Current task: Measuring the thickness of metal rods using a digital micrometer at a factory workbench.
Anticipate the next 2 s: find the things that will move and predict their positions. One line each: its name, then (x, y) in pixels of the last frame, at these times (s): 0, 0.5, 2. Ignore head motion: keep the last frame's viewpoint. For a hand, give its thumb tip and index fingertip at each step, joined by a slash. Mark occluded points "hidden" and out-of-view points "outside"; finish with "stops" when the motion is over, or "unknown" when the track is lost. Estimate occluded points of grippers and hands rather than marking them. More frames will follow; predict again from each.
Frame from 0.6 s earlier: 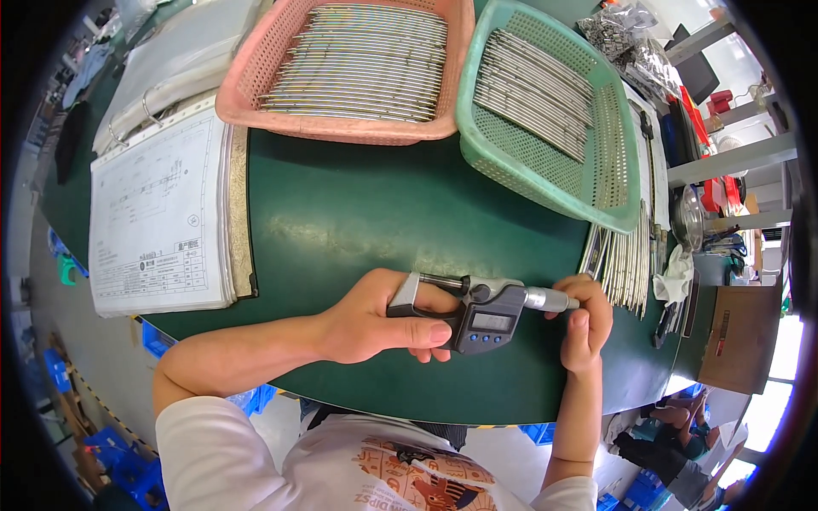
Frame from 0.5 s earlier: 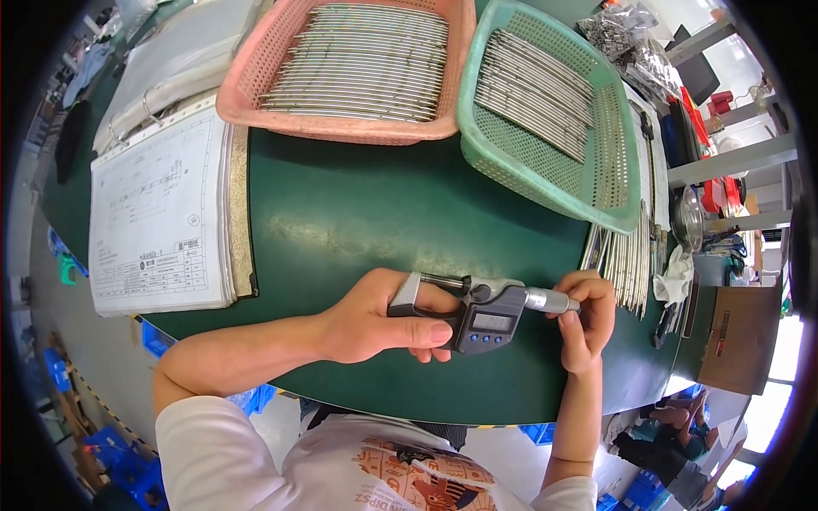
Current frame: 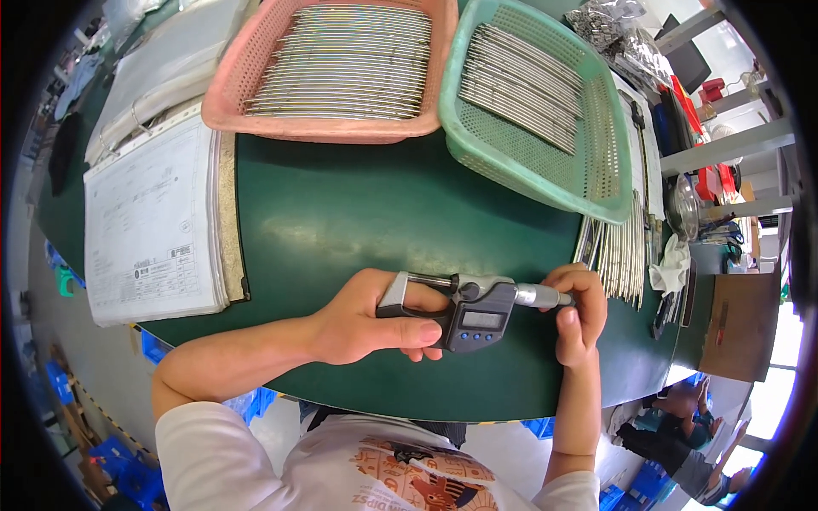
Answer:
right hand: (557, 311)/(557, 287) (500, 331)/(504, 340) (538, 317)/(531, 293)

